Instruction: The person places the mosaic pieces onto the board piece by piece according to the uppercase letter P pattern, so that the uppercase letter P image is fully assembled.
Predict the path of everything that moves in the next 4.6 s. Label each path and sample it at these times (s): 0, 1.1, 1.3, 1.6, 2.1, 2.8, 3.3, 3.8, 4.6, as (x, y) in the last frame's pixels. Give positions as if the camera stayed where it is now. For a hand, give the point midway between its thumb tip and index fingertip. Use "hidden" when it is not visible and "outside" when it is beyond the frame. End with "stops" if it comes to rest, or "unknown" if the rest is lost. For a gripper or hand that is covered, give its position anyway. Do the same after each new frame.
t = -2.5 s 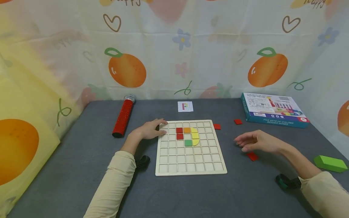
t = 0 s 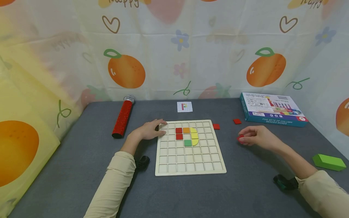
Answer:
red square mosaic tile: (240, 138) (215, 139) (211, 139) (207, 138) (200, 138) (190, 139) (187, 140) (184, 141) (180, 143)
right hand: (236, 138) (212, 137) (208, 138) (204, 137) (197, 137) (188, 138) (184, 139) (181, 139) (177, 141)

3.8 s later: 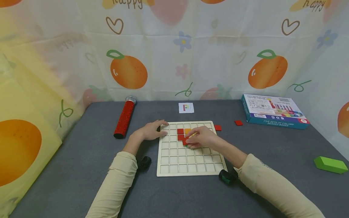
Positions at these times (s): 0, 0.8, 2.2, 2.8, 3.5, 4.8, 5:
right hand: (183, 140) (178, 141) (179, 137) (192, 126) (205, 116) (210, 122) (211, 124)

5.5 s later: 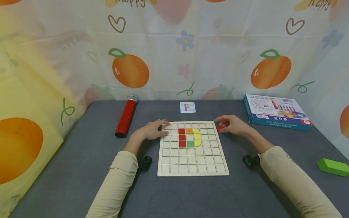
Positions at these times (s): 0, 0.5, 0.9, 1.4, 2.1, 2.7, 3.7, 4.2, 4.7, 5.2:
red square mosaic tile: (220, 128) (221, 126) (221, 124) (218, 124) (210, 129) (201, 136) (190, 145) (187, 149) (184, 150) (183, 151)
right hand: (214, 126) (214, 126) (216, 124) (215, 123) (208, 128) (198, 135) (187, 145) (183, 147) (181, 150) (180, 150)

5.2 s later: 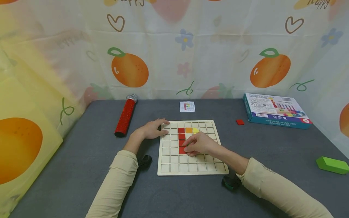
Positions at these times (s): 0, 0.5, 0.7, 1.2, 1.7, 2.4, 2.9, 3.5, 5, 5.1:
red square mosaic tile: (240, 122) (240, 122) (240, 122) (240, 122) (240, 122) (240, 122) (240, 124) (239, 126) (233, 126) (232, 127)
right hand: (180, 149) (182, 143) (186, 137) (199, 124) (217, 111) (229, 107) (232, 111) (234, 121) (230, 124) (228, 125)

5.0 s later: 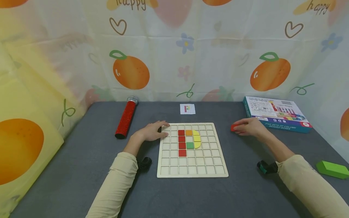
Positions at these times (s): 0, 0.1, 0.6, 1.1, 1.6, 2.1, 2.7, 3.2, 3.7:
red square mosaic tile: (233, 128) (231, 129) (222, 134) (214, 138) (202, 148) (193, 155) (186, 159) (184, 160) (183, 160)
right hand: (230, 127) (228, 128) (220, 133) (210, 137) (199, 147) (189, 154) (183, 157) (180, 158) (180, 159)

